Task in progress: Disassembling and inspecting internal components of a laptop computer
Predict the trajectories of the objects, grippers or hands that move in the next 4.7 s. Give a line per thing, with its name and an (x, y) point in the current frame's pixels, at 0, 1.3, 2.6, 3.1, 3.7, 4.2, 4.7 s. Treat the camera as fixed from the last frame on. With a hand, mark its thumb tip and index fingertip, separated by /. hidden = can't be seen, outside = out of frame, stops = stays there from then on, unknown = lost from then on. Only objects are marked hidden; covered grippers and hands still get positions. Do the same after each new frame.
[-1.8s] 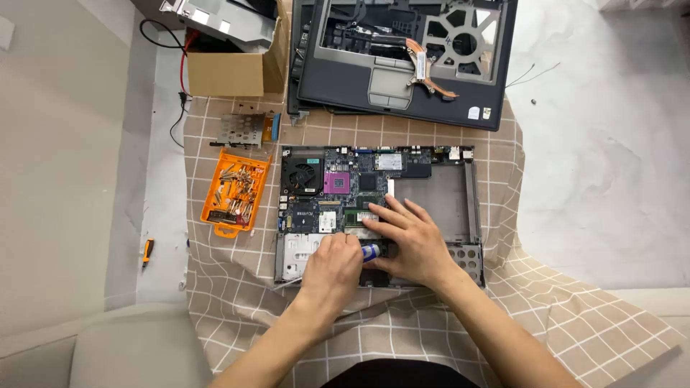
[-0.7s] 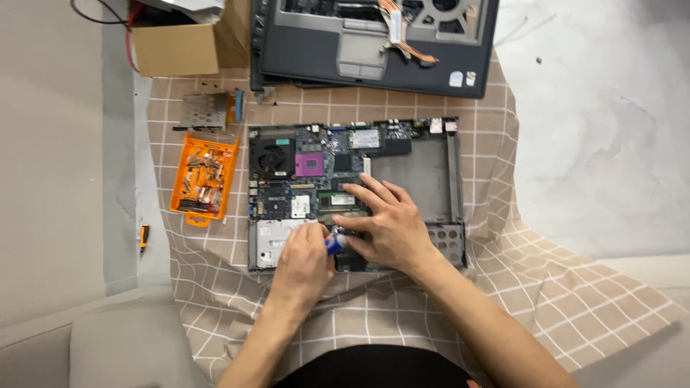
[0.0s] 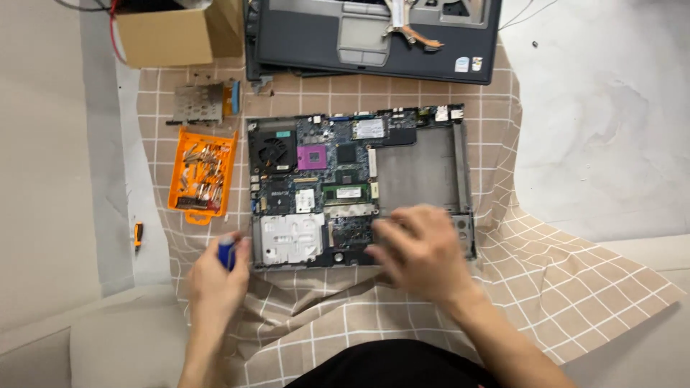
blue-handled screwdriver: (226, 254) (247, 243) (250, 241) (292, 201) (301, 185) stops
left hand: (246, 242)/(239, 237) (252, 238)/(242, 240) (262, 240)/(248, 241) (292, 208)/(286, 177) (339, 231)/(336, 228) (334, 232)/(331, 239) (332, 233)/(331, 240)
right hand: (367, 248)/(377, 225) (330, 231)/(336, 227) (337, 221)/(329, 229) (365, 200)/(361, 190) (364, 204)/(363, 194) (366, 198)/(369, 195) (349, 143)/(353, 146)

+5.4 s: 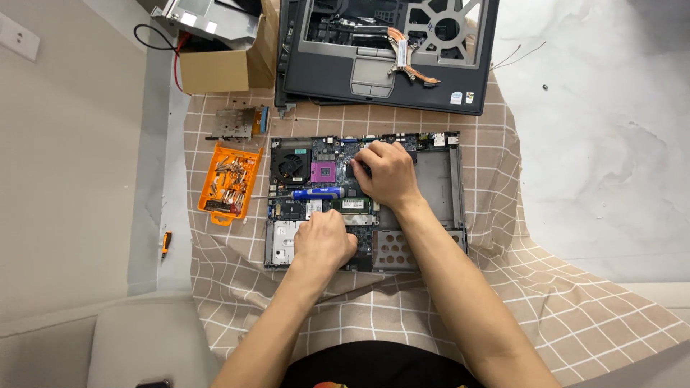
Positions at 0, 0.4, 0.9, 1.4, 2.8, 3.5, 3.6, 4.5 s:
left hand: (340, 238)/(333, 237) (342, 237)/(331, 235) (338, 236)/(332, 239) (341, 237)/(329, 232) (335, 240)/(339, 225) (319, 233)/(327, 218) (328, 243)/(328, 222) (327, 226)/(327, 215)
right hand: (355, 160)/(359, 162) (357, 161)/(361, 163) (355, 161)/(359, 163) (354, 161)/(359, 163) (340, 232)/(339, 207) (329, 248)/(335, 228) (331, 246)/(334, 227) (338, 235)/(337, 219)

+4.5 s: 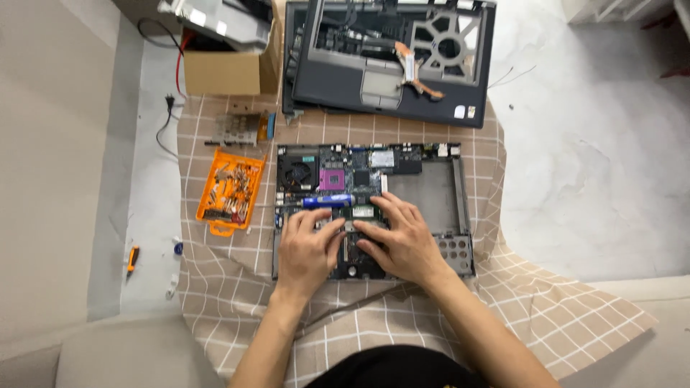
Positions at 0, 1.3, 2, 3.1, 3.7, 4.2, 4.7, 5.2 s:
blue-handled screwdriver: (321, 202) (301, 162) (299, 168) (310, 162) (298, 178) (297, 206) (295, 201) (293, 201)
left hand: (342, 232)/(342, 221) (320, 167)/(303, 150) (317, 174)/(302, 160) (326, 168)/(305, 146) (313, 185)/(288, 169) (306, 210)/(283, 210) (302, 210)/(289, 229) (300, 211)/(289, 224)
right hand: (358, 241)/(357, 224) (346, 208)/(342, 187) (349, 203)/(346, 186) (350, 202)/(346, 185) (367, 188)/(367, 178) (367, 188)/(370, 177) (363, 187)/(375, 159) (372, 166)/(375, 149)

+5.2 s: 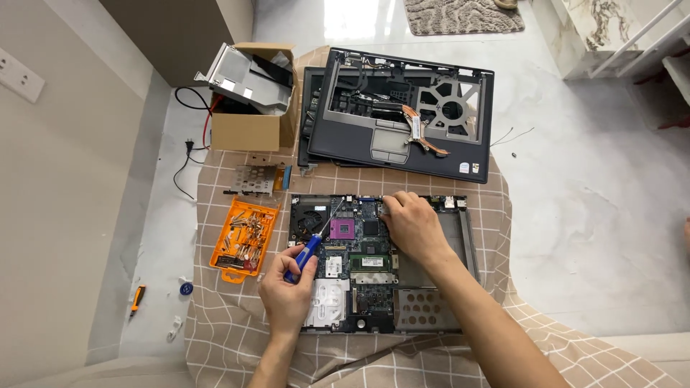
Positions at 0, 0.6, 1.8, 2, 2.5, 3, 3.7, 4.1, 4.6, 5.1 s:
blue-handled screwdriver: (307, 251) (306, 251) (302, 256) (304, 245) (312, 236) (320, 226) (322, 202) stops
left hand: (314, 261)/(302, 274) (312, 260)/(299, 276) (308, 260)/(297, 257) (306, 254)/(310, 245) (328, 230)/(327, 237) (325, 230)/(326, 220) (349, 283)/(353, 276) (349, 291)/(344, 269) (345, 283)/(339, 256) (350, 327)/(337, 287)
right hand: (383, 217)/(386, 201) (354, 247)/(379, 211) (335, 261)/(349, 228) (340, 262)/(348, 230) (369, 301)/(351, 293) (384, 271)/(330, 236) (364, 291)/(365, 274) (366, 279)/(370, 276) (366, 282)/(365, 255) (367, 283)/(366, 252)

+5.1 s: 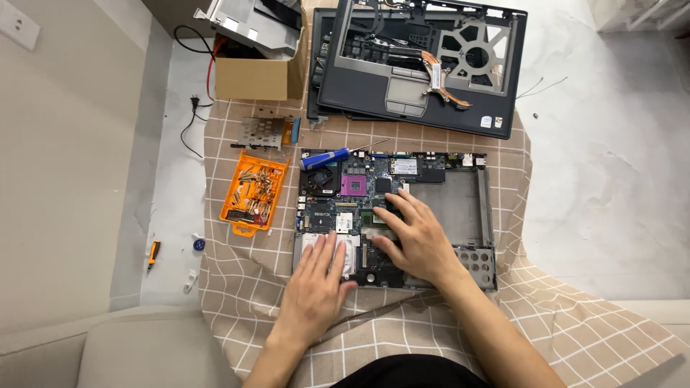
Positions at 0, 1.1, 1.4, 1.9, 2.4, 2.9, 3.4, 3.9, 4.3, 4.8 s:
left hand: (357, 281)/(344, 242) (382, 221)/(365, 175) (381, 224)/(364, 175) (383, 219)/(362, 174) (384, 222)/(362, 174) (382, 222)/(363, 174) (382, 221)/(362, 174) (381, 222)/(362, 175) (380, 223)/(360, 175) (382, 218)/(363, 169)
right hand: (375, 239)/(375, 208) (379, 227)/(381, 204) (404, 174)/(404, 155) (387, 201)/(401, 164) (423, 184)/(436, 155) (472, 169)/(485, 152) (474, 174)/(477, 160) (477, 177)/(481, 168) (471, 159)/(473, 154) (447, 78)/(461, 67)

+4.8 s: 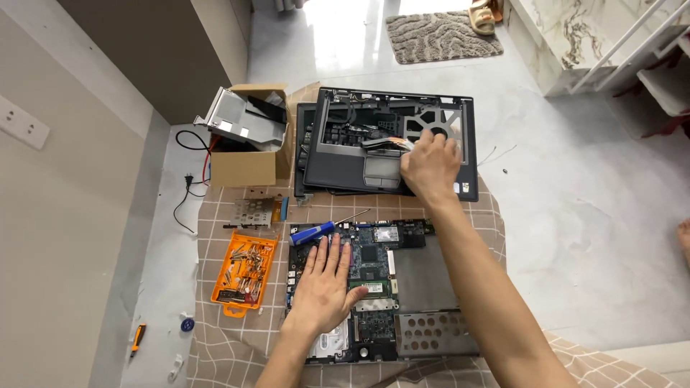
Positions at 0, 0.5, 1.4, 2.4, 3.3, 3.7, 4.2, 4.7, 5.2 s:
copper heat pipe heatsink: (408, 148) (419, 168) (363, 255) (433, 313) (437, 324) (431, 315) (421, 313) (455, 355) (397, 267)
left hand: (369, 287)/(347, 243) (369, 282)/(348, 241) (364, 286)/(381, 275) (412, 383)/(397, 324) outside/(413, 326) (432, 385)/(407, 318) outside/(401, 328) outside (341, 314)/(338, 283)
right hand: (414, 156)/(425, 146) (434, 160)/(410, 164) (408, 236)/(397, 193) (512, 263)/(511, 249) (501, 309)/(522, 257) (509, 277)/(506, 243) (476, 291)/(487, 214) (503, 332)/(480, 275) (437, 242)/(445, 198)

